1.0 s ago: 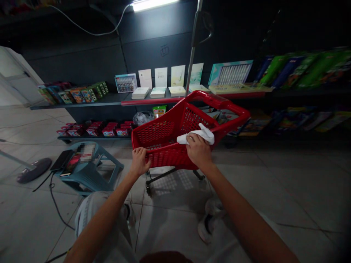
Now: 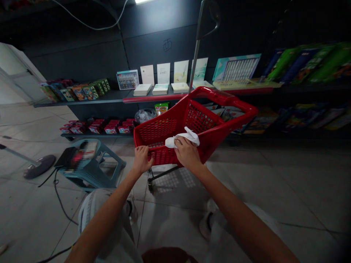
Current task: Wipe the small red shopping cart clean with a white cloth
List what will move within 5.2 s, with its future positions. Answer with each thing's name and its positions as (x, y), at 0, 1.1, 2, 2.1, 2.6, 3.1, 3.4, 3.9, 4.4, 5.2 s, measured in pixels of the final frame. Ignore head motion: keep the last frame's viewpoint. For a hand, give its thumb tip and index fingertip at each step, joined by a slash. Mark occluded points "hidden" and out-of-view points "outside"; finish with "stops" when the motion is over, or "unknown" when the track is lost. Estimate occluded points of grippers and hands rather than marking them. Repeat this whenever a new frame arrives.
small red shopping cart: (184, 134) (184, 135) (183, 134) (184, 134) (183, 134) (183, 133) (182, 132) (182, 133) (183, 132) (190, 128)
white cloth: (183, 138) (202, 131) (178, 139) (190, 135) (209, 130) (175, 142) (172, 143) (166, 145) (194, 134) (195, 131)
left hand: (152, 156)/(152, 153) (155, 159)/(154, 154) (154, 157)/(154, 154) (154, 157)/(154, 154) (155, 157)/(155, 152) (155, 158)/(156, 151) (155, 158)/(156, 152) (154, 158)/(155, 153) (155, 152)/(154, 149) (152, 146)/(154, 144)
right hand: (176, 148)/(173, 142) (191, 139)/(190, 137) (172, 147)/(170, 144) (184, 144)/(181, 139) (201, 142)/(199, 131) (171, 154)/(168, 145) (167, 154)/(165, 146) (160, 153)/(158, 148) (186, 141)/(183, 136) (183, 138)/(181, 133)

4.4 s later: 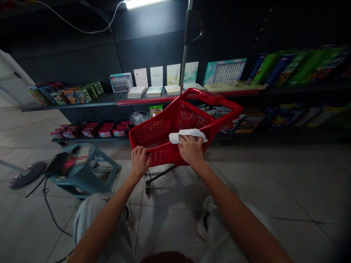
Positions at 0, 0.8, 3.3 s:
small red shopping cart: (177, 134) (183, 130) (181, 130)
white cloth: (188, 135) (188, 133) (180, 145)
right hand: (180, 143)/(177, 137) (176, 140)/(175, 135) (172, 145)/(168, 145)

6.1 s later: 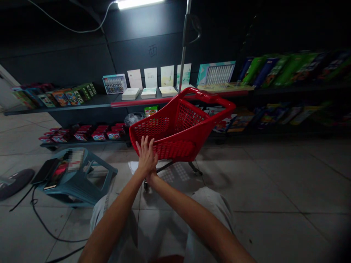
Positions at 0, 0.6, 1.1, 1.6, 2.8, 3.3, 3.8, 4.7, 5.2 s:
small red shopping cart: (174, 131) (173, 133) (168, 133) (164, 135) (163, 135) (163, 134) (160, 136) (158, 137) (156, 139)
white cloth: (169, 153) (168, 153) (207, 142) (195, 122) (211, 129) (189, 151) (171, 169) (182, 138) (186, 129)
left hand: (156, 154)/(154, 140) (156, 149)/(155, 140) (149, 150)/(148, 140) (141, 147)/(141, 143) (145, 150)/(145, 138) (152, 146)/(151, 140) (147, 149)/(147, 141) (147, 149)/(146, 142) (146, 148)/(144, 145)

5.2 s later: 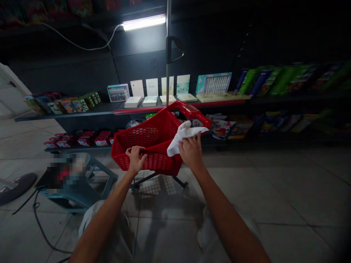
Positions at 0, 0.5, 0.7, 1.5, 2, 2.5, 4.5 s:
small red shopping cart: (157, 145) (152, 148) (150, 149) (152, 150) (151, 150) (146, 149) (138, 149)
white cloth: (184, 136) (190, 138) (195, 137) (186, 147) (179, 152) (159, 155) (178, 113)
left hand: (146, 154)/(145, 150) (136, 153)/(137, 154) (134, 152)/(134, 155) (157, 162)/(157, 149) (165, 164)/(163, 150) (158, 159)/(158, 154) (152, 151)/(149, 159)
right hand: (180, 142)/(179, 140) (188, 139)/(187, 140) (196, 139)/(193, 137) (190, 144)/(187, 149) (182, 148)/(180, 152) (160, 157)/(159, 153) (179, 114)/(179, 113)

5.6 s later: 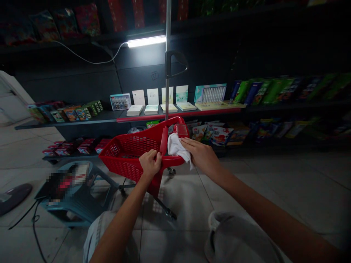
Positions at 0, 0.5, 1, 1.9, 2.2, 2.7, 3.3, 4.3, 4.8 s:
small red shopping cart: (146, 153) (153, 151) (153, 149) (152, 150) (154, 152) (157, 153) (158, 157) (164, 156) (164, 156)
white cloth: (178, 148) (176, 152) (174, 176) (181, 127) (186, 125) (183, 131) (170, 139) (174, 155) (183, 151)
left hand: (158, 153)/(156, 160) (157, 150)/(156, 157) (157, 150)/(155, 158) (154, 152)/(149, 157) (149, 153)/(142, 157) (139, 151)/(140, 154) (169, 145)/(160, 150) (148, 144)/(147, 147) (146, 142)/(147, 146)
right hand: (190, 152)/(177, 142) (189, 157)/(177, 146) (177, 178)/(167, 178) (187, 135)/(179, 132) (187, 130)/(181, 126) (182, 132)/(180, 133) (174, 140)/(173, 141) (188, 164)/(176, 157) (197, 164)/(186, 152)

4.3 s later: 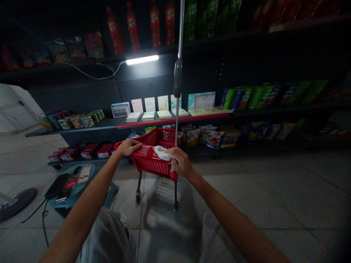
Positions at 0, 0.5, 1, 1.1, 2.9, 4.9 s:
white cloth: (162, 153) (168, 149) (192, 121) (191, 116) (136, 131) (126, 163)
left hand: (142, 145)/(143, 148) (141, 144)/(142, 147) (140, 143)/(140, 146) (140, 142)/(139, 146) (137, 143)/(131, 130) (131, 164)/(132, 165)
right hand: (173, 159)/(164, 155) (180, 159)/(171, 150) (197, 126)/(195, 117) (197, 120)/(195, 111) (136, 134)/(131, 129) (147, 156)/(150, 153)

